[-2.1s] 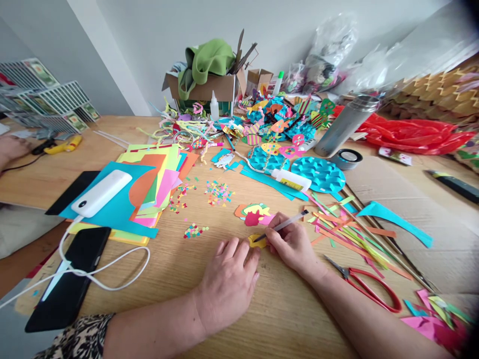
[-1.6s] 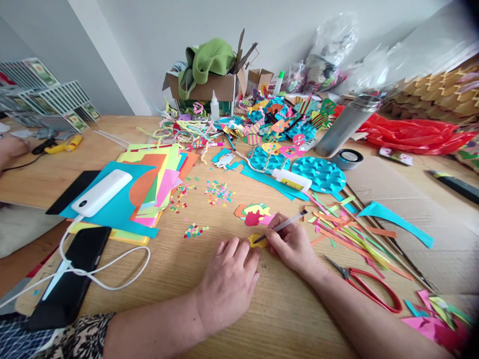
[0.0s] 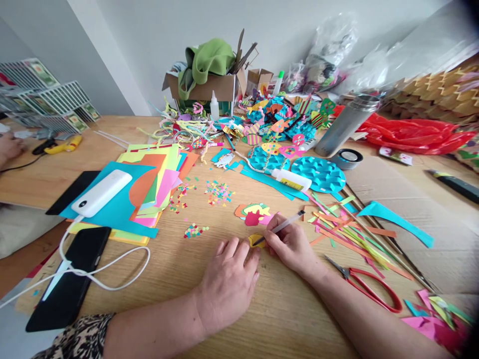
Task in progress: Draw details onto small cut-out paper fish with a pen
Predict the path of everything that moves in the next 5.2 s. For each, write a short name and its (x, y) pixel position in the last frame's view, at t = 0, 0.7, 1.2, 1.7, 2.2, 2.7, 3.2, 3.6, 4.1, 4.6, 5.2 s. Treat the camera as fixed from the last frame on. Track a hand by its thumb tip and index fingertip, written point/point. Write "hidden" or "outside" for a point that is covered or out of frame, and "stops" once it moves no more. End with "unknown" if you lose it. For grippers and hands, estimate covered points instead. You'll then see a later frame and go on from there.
translucent pen with black tip: (278, 228) (278, 229) (278, 229) (279, 228) (278, 229) (294, 226) (282, 224) stops
right hand: (264, 233)/(271, 239) (264, 234)/(271, 239) (263, 234)/(271, 240) (263, 234)/(271, 239) (262, 233)/(271, 239) (274, 223)/(279, 232) (264, 224)/(270, 233) stops

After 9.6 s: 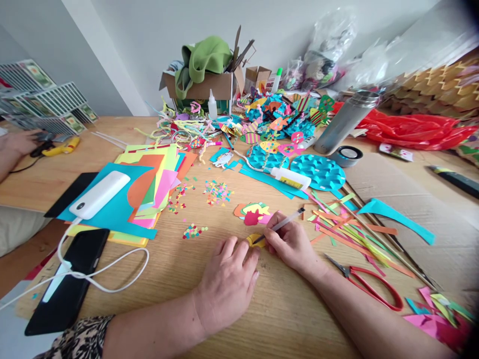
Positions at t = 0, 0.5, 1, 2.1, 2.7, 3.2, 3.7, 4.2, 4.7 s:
translucent pen with black tip: (278, 226) (277, 227) (278, 227) (290, 224) (280, 223) stops
right hand: (264, 232)/(272, 237) (262, 233)/(270, 238) (262, 232)/(271, 238) (269, 222)/(274, 230) (264, 224)/(269, 232) stops

